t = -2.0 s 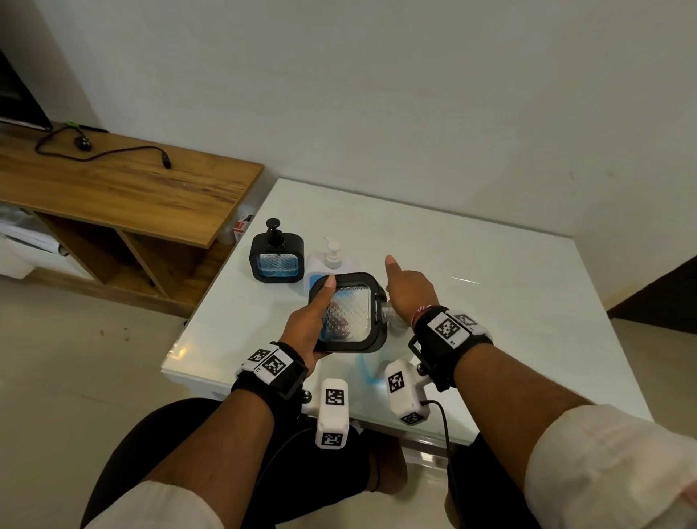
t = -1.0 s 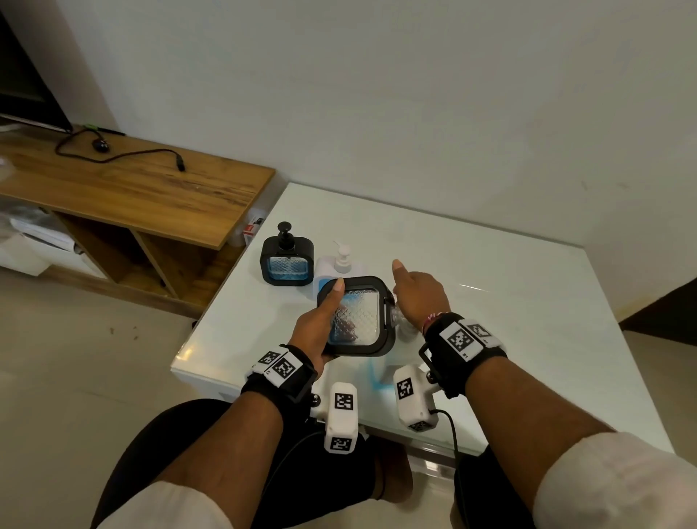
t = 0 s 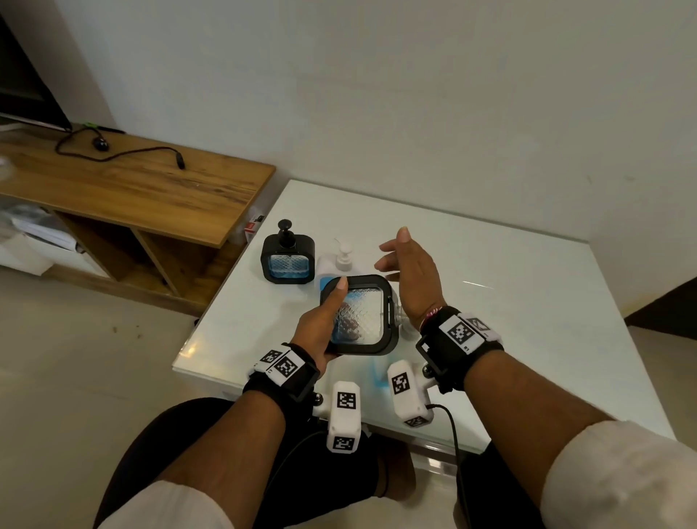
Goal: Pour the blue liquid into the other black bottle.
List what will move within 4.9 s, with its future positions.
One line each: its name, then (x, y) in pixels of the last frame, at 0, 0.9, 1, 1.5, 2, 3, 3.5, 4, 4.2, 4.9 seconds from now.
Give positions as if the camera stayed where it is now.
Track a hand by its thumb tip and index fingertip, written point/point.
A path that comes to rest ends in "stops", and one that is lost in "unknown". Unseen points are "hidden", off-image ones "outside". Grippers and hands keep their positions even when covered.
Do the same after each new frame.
right hand: (406, 230)/(379, 249) (395, 234)/(375, 257) (394, 235)/(373, 257) (395, 231)/(371, 254) (387, 233)/(368, 259) (391, 231)/(372, 254) (389, 237)/(370, 257) (383, 239)/(370, 261) (392, 234)/(373, 255) (386, 237)/(369, 263)

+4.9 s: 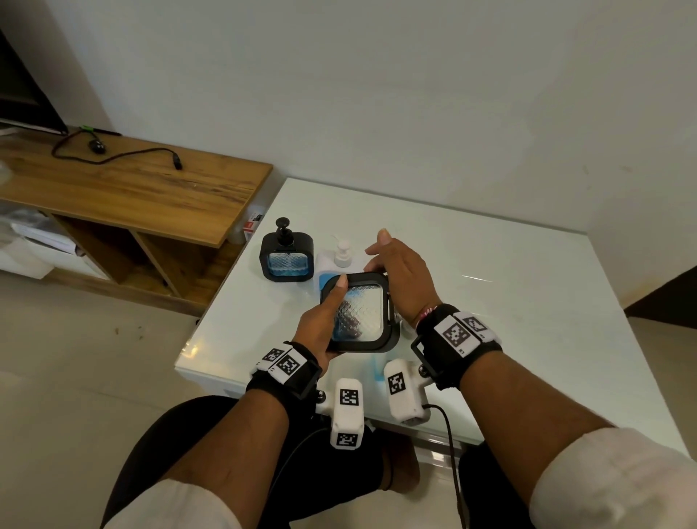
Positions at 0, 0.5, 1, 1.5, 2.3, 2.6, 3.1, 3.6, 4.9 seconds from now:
right hand: (382, 232)/(366, 259) (374, 234)/(358, 268) (370, 233)/(352, 269) (379, 228)/(357, 259) (387, 233)/(366, 243) (377, 242)/(360, 249) (377, 244)/(363, 250) (381, 241)/(365, 248) (394, 230)/(372, 237)

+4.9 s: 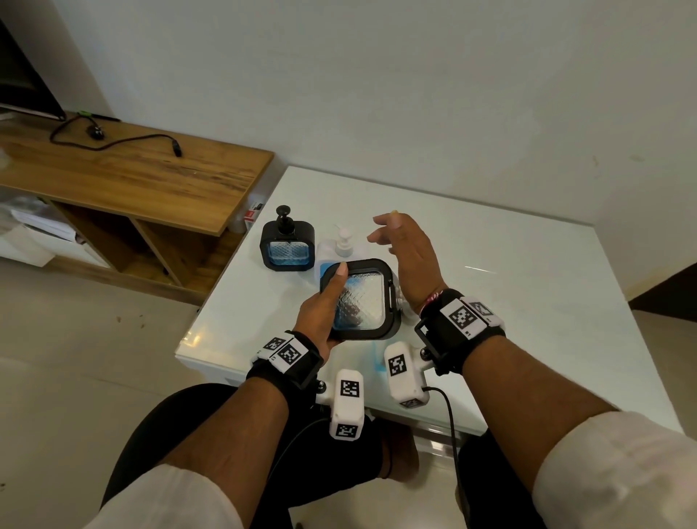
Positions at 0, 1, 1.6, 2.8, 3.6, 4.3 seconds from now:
right hand: (398, 218)/(374, 226) (385, 227)/(366, 238) (390, 220)/(371, 234) (402, 213)/(376, 229) (401, 215)/(376, 231) (404, 220)/(378, 230)

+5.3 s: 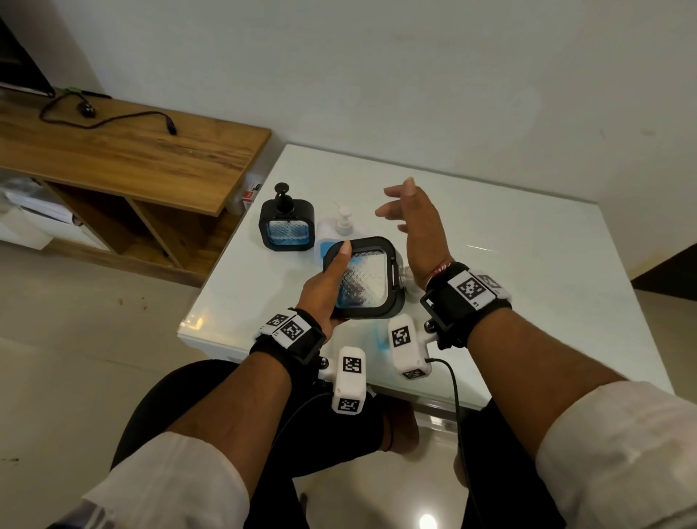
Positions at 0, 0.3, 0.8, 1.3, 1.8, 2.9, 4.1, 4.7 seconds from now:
right hand: (409, 184)/(383, 196) (404, 190)/(381, 205) (409, 186)/(382, 199) (406, 186)/(379, 199) (404, 185)/(379, 199) (390, 198)/(376, 216) (397, 187)/(378, 204) (391, 194)/(377, 212)

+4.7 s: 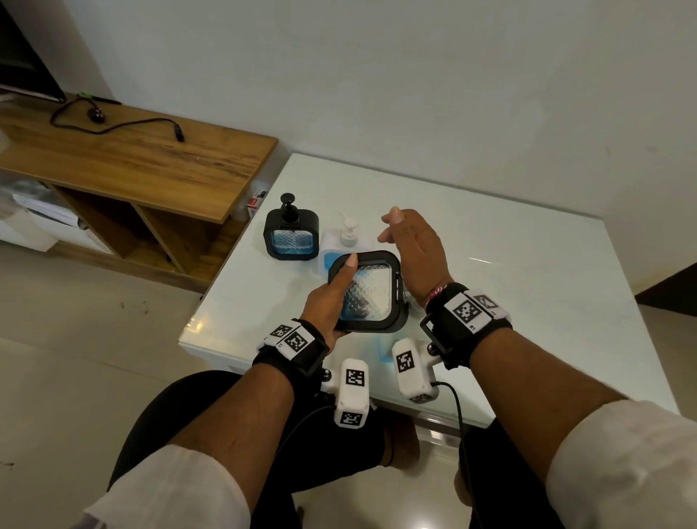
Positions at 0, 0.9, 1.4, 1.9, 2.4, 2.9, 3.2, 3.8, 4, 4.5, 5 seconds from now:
right hand: (397, 210)/(382, 226) (401, 207)/(382, 226) (405, 205)/(380, 226) (399, 210)/(378, 230) (401, 208)/(378, 231) (389, 212)/(373, 235) (401, 204)/(376, 224) (405, 205)/(381, 225) (413, 199)/(384, 215) (399, 215)/(379, 231) (411, 206)/(385, 222)

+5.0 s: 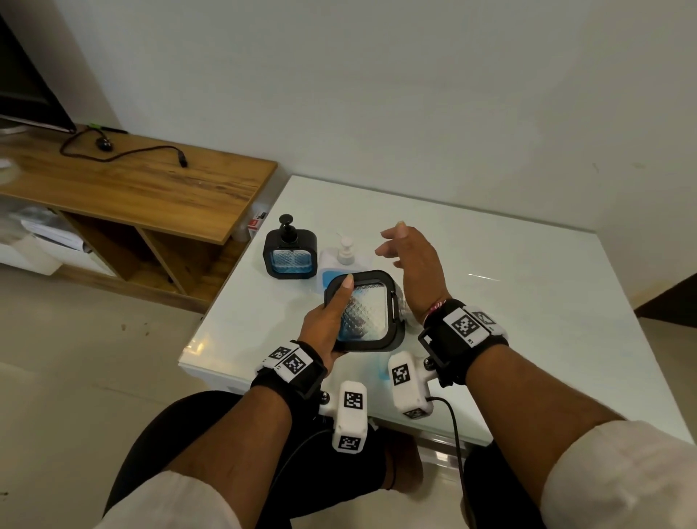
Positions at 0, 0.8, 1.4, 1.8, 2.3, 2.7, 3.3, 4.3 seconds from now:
right hand: (403, 225)/(380, 240) (397, 228)/(377, 242) (396, 231)/(378, 245) (385, 234)/(374, 247) (396, 232)/(378, 246) (400, 230)/(377, 244) (410, 223)/(383, 236) (404, 221)/(380, 234)

